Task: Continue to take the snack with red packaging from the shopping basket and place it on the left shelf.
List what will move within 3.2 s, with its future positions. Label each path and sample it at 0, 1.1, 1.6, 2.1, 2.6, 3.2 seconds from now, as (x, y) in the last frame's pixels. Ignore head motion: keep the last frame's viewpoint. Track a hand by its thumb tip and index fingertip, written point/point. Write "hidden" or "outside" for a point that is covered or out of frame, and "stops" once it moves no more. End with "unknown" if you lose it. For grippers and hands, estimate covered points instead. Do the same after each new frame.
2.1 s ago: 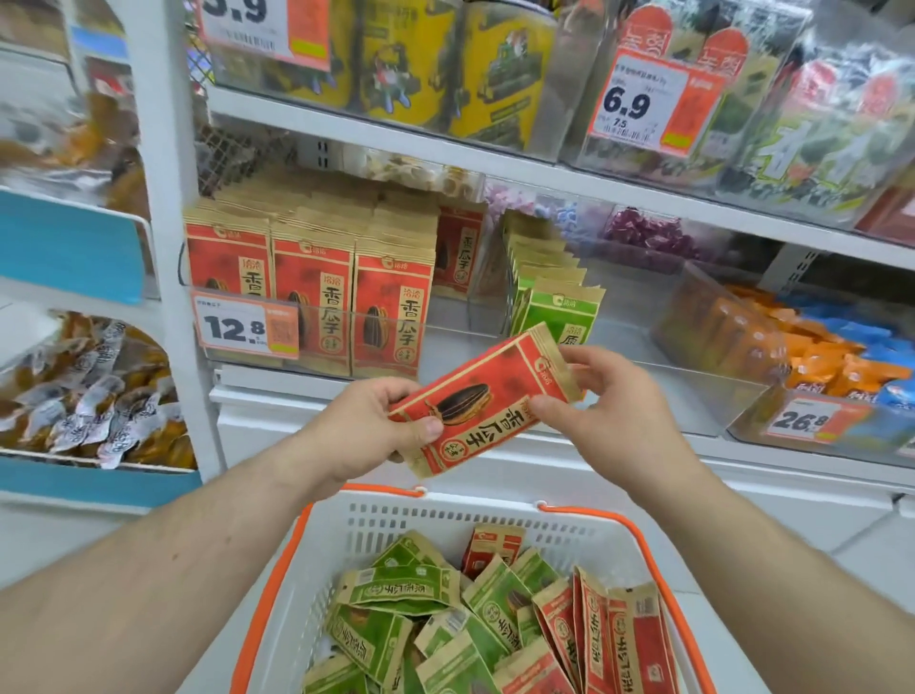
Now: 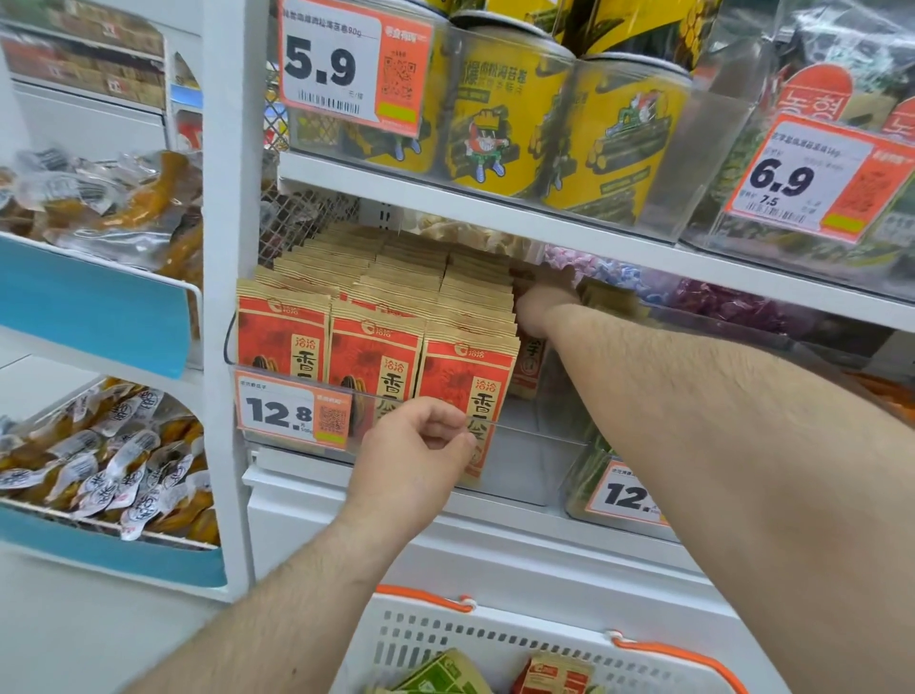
red sunflower seed packet: hidden hidden outside outside outside (595, 618)
left hand: (470, 432)/(466, 422) (577, 646)/(584, 632) outside outside outside (531, 568)/(543, 547)
right hand: (531, 301)/(548, 272) (638, 522)/(597, 503) outside outside (608, 603)/(624, 633) (646, 580)/(668, 549)

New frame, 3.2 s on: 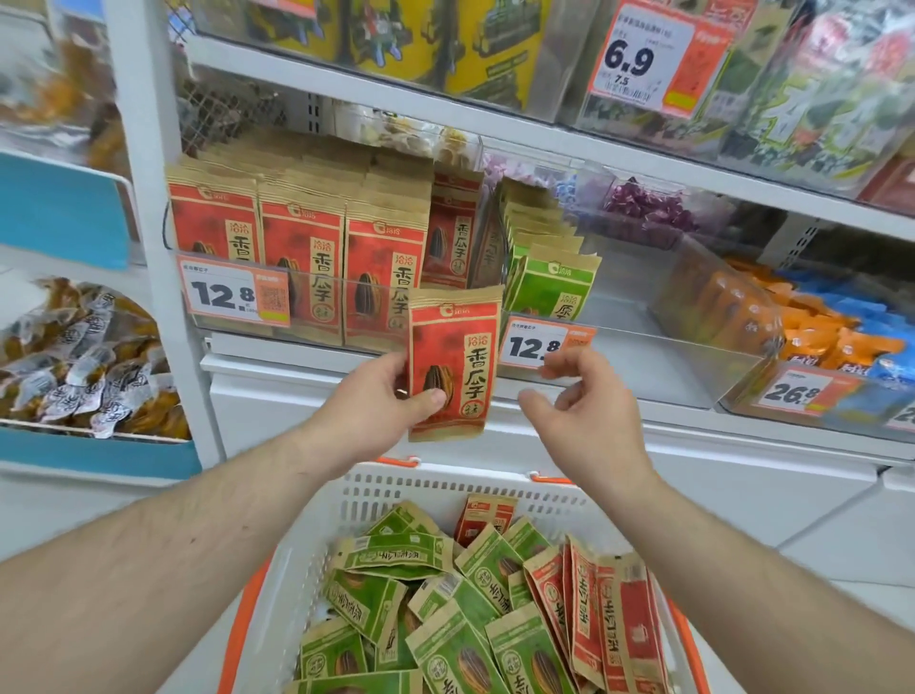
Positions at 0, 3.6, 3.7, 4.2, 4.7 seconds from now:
red sunflower seed packet: (453, 362) (458, 211) (454, 226) stops
red sunflower seed packet: (585, 615) (585, 615) (585, 615) (585, 615) (589, 586)
left hand: (442, 391)/(449, 373) (428, 347)/(422, 326) (437, 356)/(431, 335) (494, 480)/(496, 454) (506, 519)/(510, 498)
right hand: (525, 388)/(541, 364) (443, 259)/(439, 262) (444, 251)/(435, 253) (537, 419)/(510, 411) (553, 629)/(567, 640)

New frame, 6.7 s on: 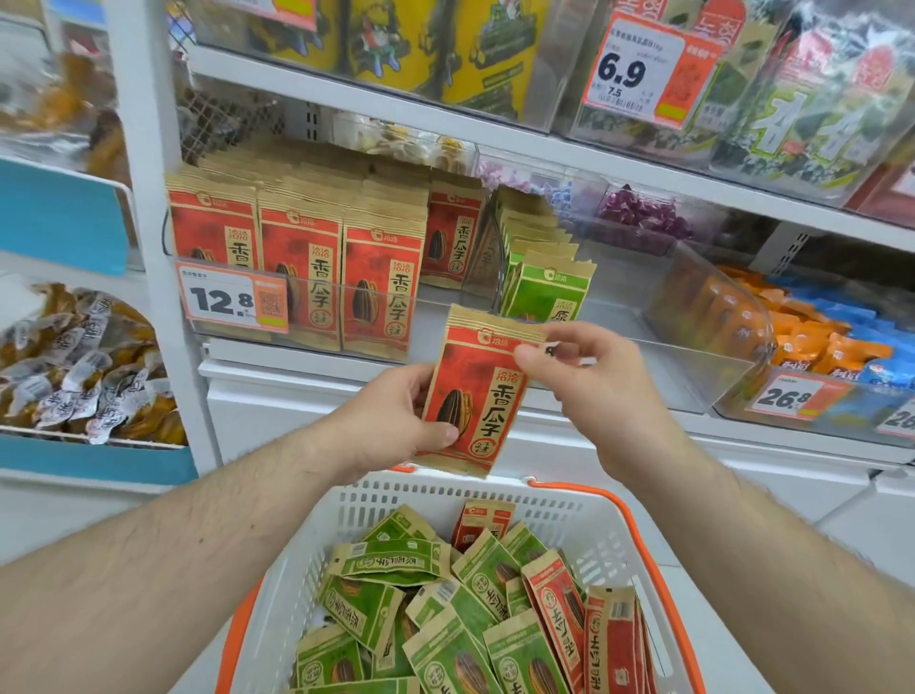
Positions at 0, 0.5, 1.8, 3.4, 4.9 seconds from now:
red sunflower seed packet: (479, 392) (439, 319) (439, 218) (453, 222) (449, 252)
red sunflower seed packet: (558, 612) (558, 612) (558, 612) (558, 612) (529, 556)
left hand: (448, 438)/(470, 397) (427, 360)/(449, 316) (382, 329)/(391, 282) (393, 361)/(410, 321) (473, 527)/(483, 498)
right hand: (514, 343)/(528, 333) (465, 328)/(453, 301) (461, 220)/(464, 215) (433, 278)/(430, 282) (507, 575)/(530, 526)

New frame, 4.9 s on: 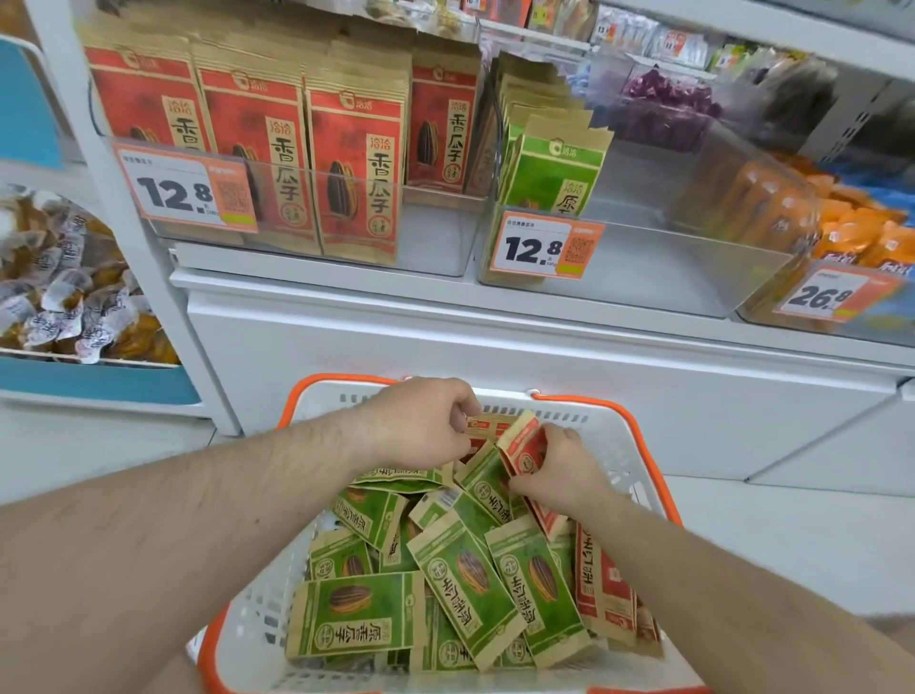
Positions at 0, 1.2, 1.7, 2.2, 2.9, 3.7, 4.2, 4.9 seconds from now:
red sunflower seed packet: (530, 465) (472, 293) (449, 27) (429, 109) (440, 98) (437, 125) stops
red sunflower seed packet: (605, 587) (605, 587) (605, 587) (605, 587) (605, 587) (605, 587) (605, 587) (626, 586)
left hand: (469, 436)/(481, 408) (429, 335)/(428, 309) (378, 207)/(361, 176) (369, 195)/(351, 160) (373, 200)/(357, 169) (433, 271)/(423, 235) (515, 429)/(518, 392) (493, 433)/(494, 405)
right hand: (508, 483)/(533, 438) (521, 262)/(510, 269) (490, 5)/(460, 9) (455, 88)/(450, 92) (415, 109)/(439, 69) (452, 94)/(430, 81) (557, 438)/(559, 447) (605, 514)/(603, 513)

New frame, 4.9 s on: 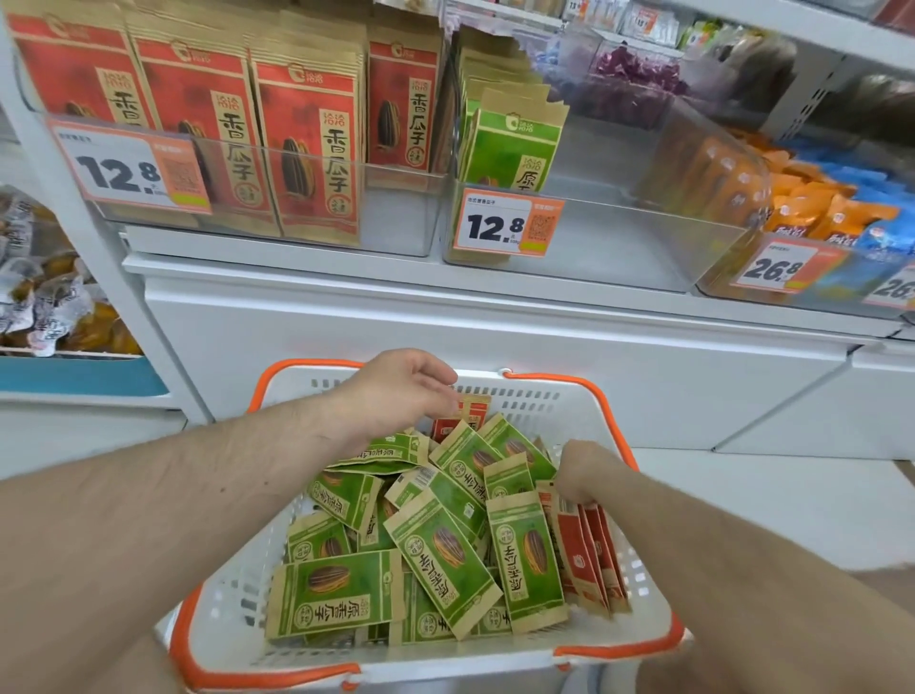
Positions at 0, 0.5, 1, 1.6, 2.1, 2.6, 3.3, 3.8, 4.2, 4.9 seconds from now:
red sunflower seed packet: (575, 544) (429, 410) (384, 337) (382, 268) outside outside (359, 49) (379, 105) (375, 89) (380, 106)
left hand: (459, 409)/(460, 383) (416, 368)/(417, 449) (397, 356)/(401, 344) (385, 323)/(395, 285) (322, 195)/(295, 134) (332, 226)/(330, 168) (330, 231)/(333, 176) (336, 239)/(334, 179) (336, 240)/(338, 184) (393, 299)/(412, 260)
right hand: (574, 486)/(572, 485) (464, 376)/(475, 381) (485, 361)/(471, 344) (430, 279)/(436, 208) (433, 21)/(399, 8) outside (396, 44)/(400, 50) (409, 75)/(401, 78) (398, 99)/(397, 46) (471, 216)/(454, 212)

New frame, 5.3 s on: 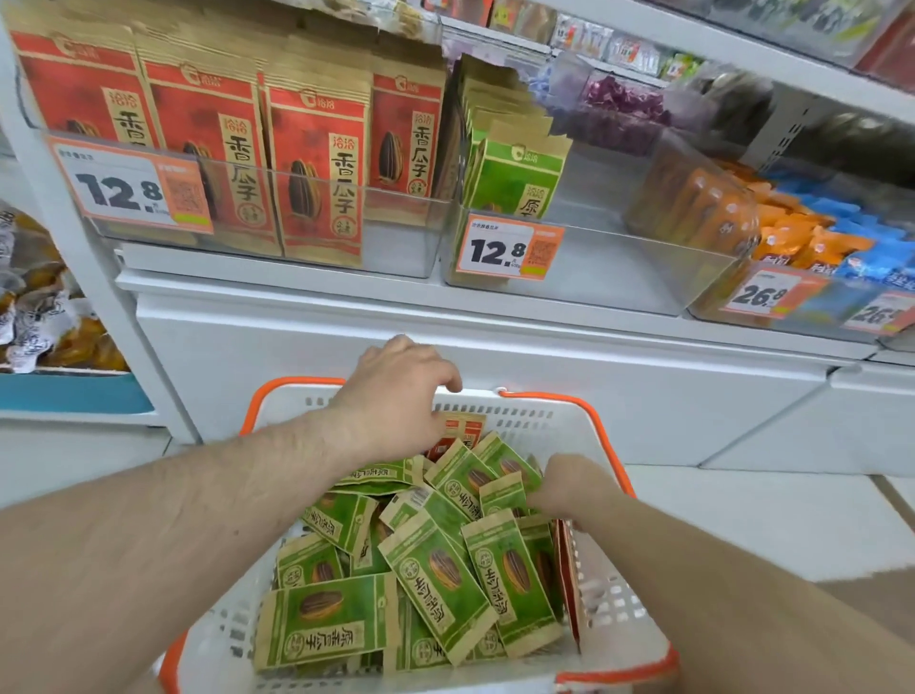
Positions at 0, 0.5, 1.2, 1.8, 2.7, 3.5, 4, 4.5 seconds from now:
red sunflower seed packet: (568, 575) (561, 538) (402, 425) (422, 336) (387, 75) hidden hidden (401, 110)
left hand: (448, 403)/(466, 376) (439, 433)/(456, 415) (416, 411)/(429, 427) (410, 390)/(414, 345) (367, 254)/(335, 212) (375, 263)/(350, 224) (381, 270)/(356, 236) (395, 290)/(373, 256)
right hand: (534, 492)/(549, 494) (547, 453)/(555, 464) (446, 459)/(428, 445) (449, 318)/(451, 316) (412, 40)/(420, 64) unknown

